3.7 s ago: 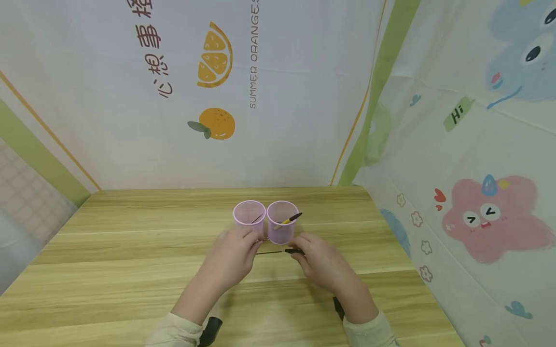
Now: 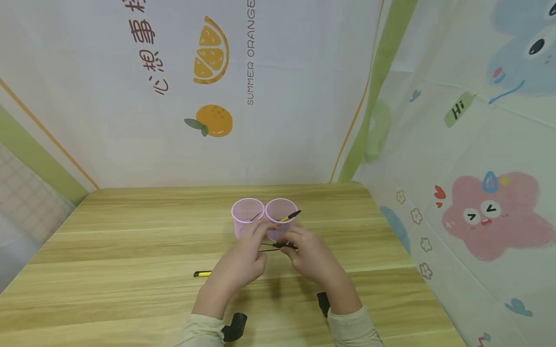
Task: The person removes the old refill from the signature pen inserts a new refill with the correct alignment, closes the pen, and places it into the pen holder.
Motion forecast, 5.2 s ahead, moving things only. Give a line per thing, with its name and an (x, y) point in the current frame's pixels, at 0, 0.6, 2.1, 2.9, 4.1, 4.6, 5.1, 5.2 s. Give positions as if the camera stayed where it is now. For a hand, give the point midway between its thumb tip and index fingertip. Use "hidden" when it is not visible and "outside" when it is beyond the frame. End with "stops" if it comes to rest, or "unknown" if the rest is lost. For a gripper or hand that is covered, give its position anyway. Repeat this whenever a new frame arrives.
yellow pen barrel: (205, 274) (205, 274) (231, 254) (243, 246) (248, 249) stops
left hand: (262, 241) (220, 260) (224, 260) (237, 251) (243, 251) (246, 252) stops

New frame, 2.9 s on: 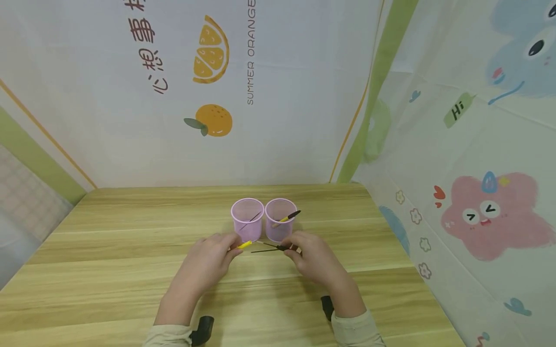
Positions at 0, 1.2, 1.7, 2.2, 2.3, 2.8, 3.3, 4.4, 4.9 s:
yellow pen barrel: (243, 246) (249, 249) (249, 250) (251, 250) (251, 251) (254, 249) (258, 248) (255, 245) (249, 245)
black pen grip section: (285, 248) (280, 249) (274, 248) (272, 247) (272, 248) (273, 247) (275, 249) (273, 246) (270, 245)
left hand: (236, 251) (243, 251) (246, 252) (246, 254) (246, 254) (248, 253) (250, 252) (248, 248) (246, 248)

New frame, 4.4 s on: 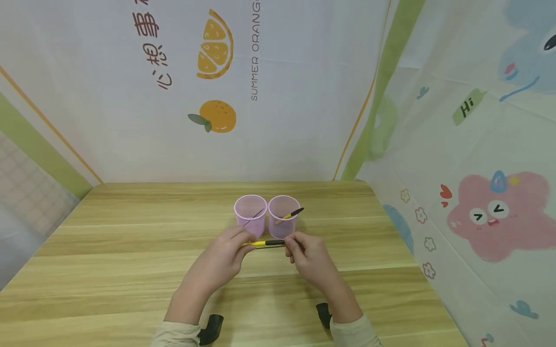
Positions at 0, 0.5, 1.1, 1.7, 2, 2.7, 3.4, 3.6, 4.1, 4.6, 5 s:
right hand: (280, 247) (276, 241) (281, 244) (279, 244) (278, 246) (281, 249) (280, 246) (281, 247) (284, 250) (287, 249) (281, 236)

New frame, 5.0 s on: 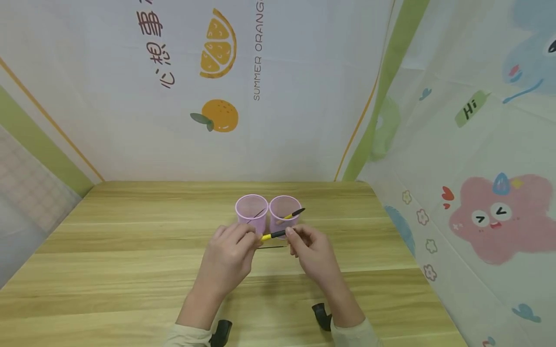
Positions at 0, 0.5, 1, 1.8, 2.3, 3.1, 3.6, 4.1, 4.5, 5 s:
yellow pen barrel: (265, 237) (283, 204) (289, 199) (287, 211) stops
black pen grip section: (279, 233) (303, 195) (299, 188) (299, 203) (300, 205) stops
yellow and black pen: (289, 216) (289, 216) (289, 216) (289, 216) (289, 216) (289, 216) (288, 210) (285, 208) (270, 230) (268, 243)
left hand: (256, 241) (251, 239) (251, 244) (245, 246) (245, 246) (243, 247) (245, 243) (247, 235) (249, 233) (247, 247)
right hand: (282, 236) (304, 194) (297, 189) (294, 202) (296, 203) (295, 211) (300, 206) (307, 209) (295, 230) (289, 243)

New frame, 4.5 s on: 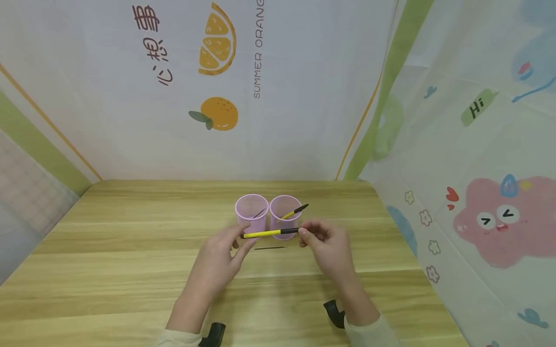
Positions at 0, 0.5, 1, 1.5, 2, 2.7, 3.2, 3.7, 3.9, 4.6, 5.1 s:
yellow and black pen: (271, 232) (268, 245) (264, 250) (266, 252) (267, 259) (269, 258) (270, 252) stops
left hand: (249, 234) (247, 248) (240, 250) (242, 254) (243, 259) (247, 263) (247, 260) (250, 255) (250, 256) (252, 250) (249, 252)
right hand: (296, 231) (290, 245) (285, 251) (285, 255) (285, 266) (288, 262) (288, 258) (292, 261) (291, 261) (284, 251) (282, 254)

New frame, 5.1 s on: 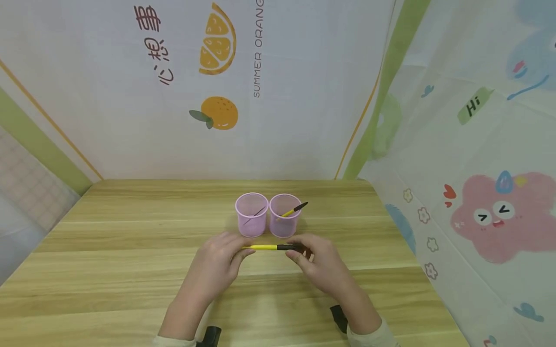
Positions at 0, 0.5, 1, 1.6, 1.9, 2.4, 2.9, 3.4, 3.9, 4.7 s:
left hand: (249, 249) (251, 252) (251, 253) (255, 255) stops

